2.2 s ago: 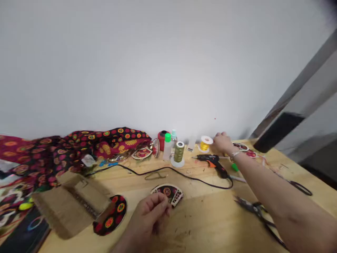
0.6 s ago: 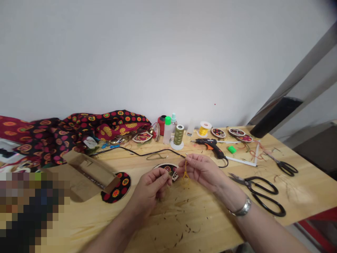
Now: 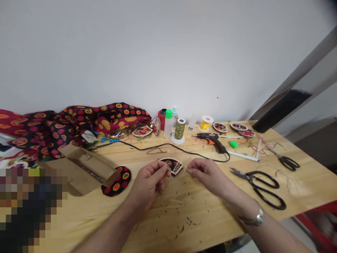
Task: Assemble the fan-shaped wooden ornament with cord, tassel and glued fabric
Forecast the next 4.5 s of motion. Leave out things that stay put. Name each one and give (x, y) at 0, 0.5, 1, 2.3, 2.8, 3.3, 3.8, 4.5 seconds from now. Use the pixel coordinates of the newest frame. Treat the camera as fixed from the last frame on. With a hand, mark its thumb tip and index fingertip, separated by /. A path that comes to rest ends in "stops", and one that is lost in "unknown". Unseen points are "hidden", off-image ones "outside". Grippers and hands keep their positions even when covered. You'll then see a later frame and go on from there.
yellow cord: (188, 172) (194, 170) (188, 188) (176, 177) (179, 181) (179, 180) (179, 180) (172, 178)
large black scissors: (256, 183) (256, 183) (256, 183) (256, 183) (256, 183) (255, 181) (255, 184) (197, 208)
left hand: (169, 166)/(168, 172) (170, 167)/(170, 173) (169, 166)/(165, 170) (175, 172)/(173, 181) (171, 169)/(168, 174) stops
right hand: (187, 171)/(189, 174) (196, 175)/(194, 177) (191, 184)/(190, 191) (182, 178)/(181, 182) (222, 169)/(218, 163) (265, 191)/(253, 178) (263, 189)/(257, 183) (201, 183)/(184, 222)

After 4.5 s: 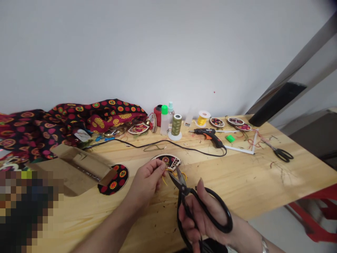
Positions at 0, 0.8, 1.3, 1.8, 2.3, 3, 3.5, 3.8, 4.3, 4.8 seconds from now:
yellow cord: (170, 174) (169, 173) (167, 169) (165, 169) (162, 172) (156, 167) (158, 166) (157, 166) (155, 166) (157, 165)
large black scissors: (194, 203) (192, 195) (224, 180) (220, 163) (226, 166) (234, 170) stops
yellow cord offcut: hidden hidden (180, 173) (179, 172) (178, 179) (176, 189) (199, 134) (191, 146) (214, 150) (201, 150)
left hand: (167, 164)/(165, 170) (169, 165)/(166, 173) (165, 161)/(163, 168) (164, 160)/(162, 165) (164, 161)/(160, 168) (156, 158)/(153, 161) (157, 158)/(154, 162) (158, 159)/(154, 163) (154, 157)/(152, 160) (157, 158)/(154, 163)
right hand: (198, 178)/(182, 216) (198, 171)/(182, 202) (210, 181)/(220, 186) (218, 166)/(217, 167) (212, 149)/(213, 149) (178, 180)/(178, 191) (208, 122)/(207, 127) (194, 131)/(187, 131) (179, 166)/(182, 174) (230, 65)/(220, 75)

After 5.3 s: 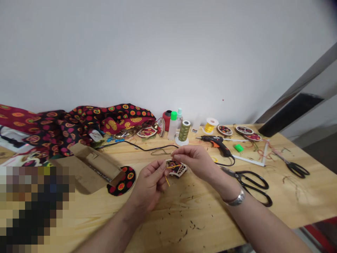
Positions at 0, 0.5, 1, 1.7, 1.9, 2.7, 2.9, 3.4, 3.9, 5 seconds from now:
right hand: (174, 157)/(172, 158) (172, 164)/(170, 162) (175, 163)/(170, 164) (166, 174)/(165, 179) (167, 175)/(166, 179) (169, 178)/(169, 185) (170, 179)/(169, 184) (170, 179)/(173, 182) (172, 176)/(179, 180) (169, 170)/(178, 177)

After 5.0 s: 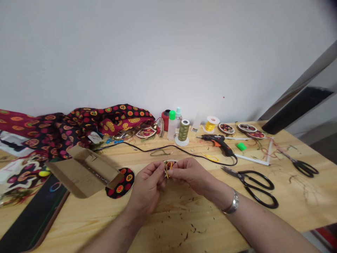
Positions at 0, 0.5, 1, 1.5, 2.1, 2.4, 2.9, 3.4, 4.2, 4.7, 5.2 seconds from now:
yellow cord: (167, 169) (167, 174) (163, 173) (161, 181) (168, 174) (171, 171) (177, 165) (173, 169) (174, 171) (174, 172) (175, 175)
left hand: (167, 164)/(167, 167) (168, 165)/(168, 168) (165, 165)/(164, 167) (171, 169)/(169, 169) (171, 171)/(167, 172) (173, 171)/(169, 171) (168, 164)/(169, 171) (168, 165)/(169, 170) (168, 167)/(169, 170) stops
right hand: (167, 172)/(177, 179) (166, 177)/(175, 182) (173, 168)/(165, 167) (170, 177)/(165, 180) (167, 182)/(163, 181) (168, 179)/(163, 181) (174, 160)/(175, 167) (171, 165)/(173, 170) (171, 169)/(174, 174) stops

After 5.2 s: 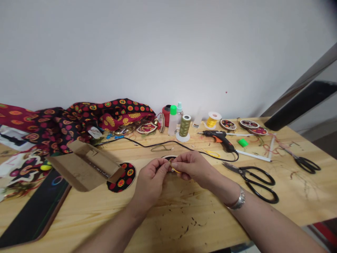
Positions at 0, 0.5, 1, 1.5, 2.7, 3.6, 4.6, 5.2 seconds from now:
yellow cord: (175, 170) (171, 164) stops
left hand: (170, 163)/(170, 167) (168, 162)/(169, 166) (168, 162)/(168, 166) (168, 163)/(168, 166) (169, 159)/(169, 163) (167, 159)/(169, 161) (166, 160)/(167, 158) (166, 161)/(167, 158)
right hand: (171, 166)/(175, 170) (167, 170)/(168, 167) (170, 163)/(174, 170) (171, 165)/(178, 172) (172, 165)/(176, 170) stops

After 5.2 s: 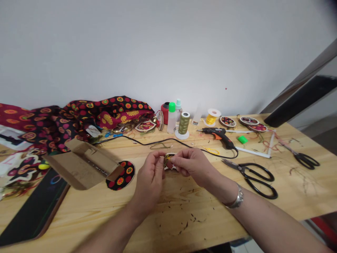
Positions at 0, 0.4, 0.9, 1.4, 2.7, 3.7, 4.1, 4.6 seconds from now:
right hand: (170, 159)/(174, 166) (169, 159)/(174, 166) (169, 159)/(175, 167) (168, 160)/(175, 168) (166, 161)/(170, 157) (167, 167)/(167, 154) (171, 163)/(164, 155) (173, 161)/(170, 162)

